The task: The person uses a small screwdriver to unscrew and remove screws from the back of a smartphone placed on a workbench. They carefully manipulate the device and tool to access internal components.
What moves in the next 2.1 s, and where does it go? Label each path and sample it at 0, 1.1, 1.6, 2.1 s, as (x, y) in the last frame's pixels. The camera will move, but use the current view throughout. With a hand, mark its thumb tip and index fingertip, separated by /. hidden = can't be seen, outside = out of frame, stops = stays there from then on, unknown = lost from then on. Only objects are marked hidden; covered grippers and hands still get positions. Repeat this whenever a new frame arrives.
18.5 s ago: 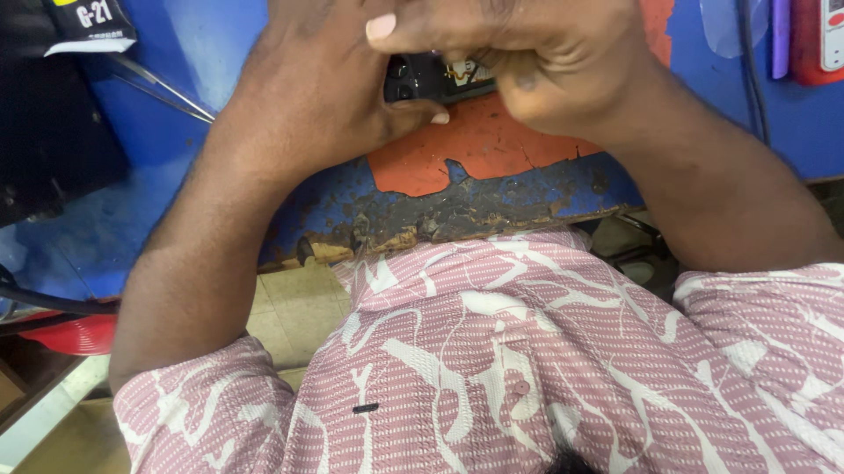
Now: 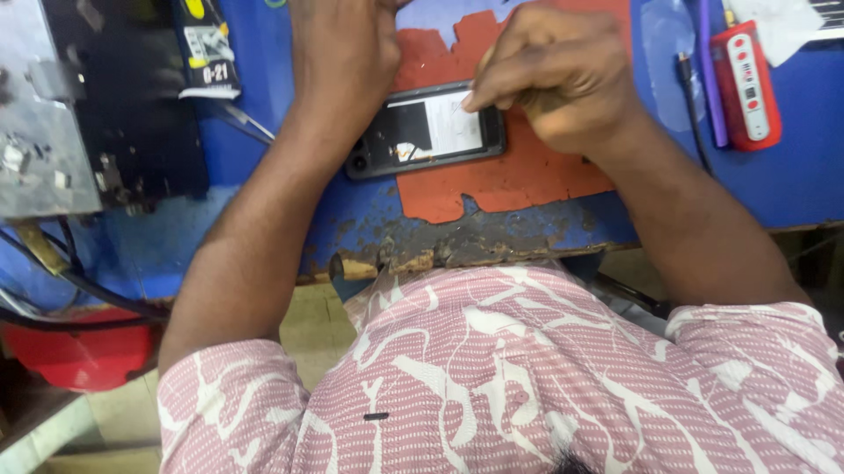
right hand: (511, 90)/(480, 96) (506, 80)/(455, 80) (501, 70)/(464, 63) (502, 65)/(460, 65)

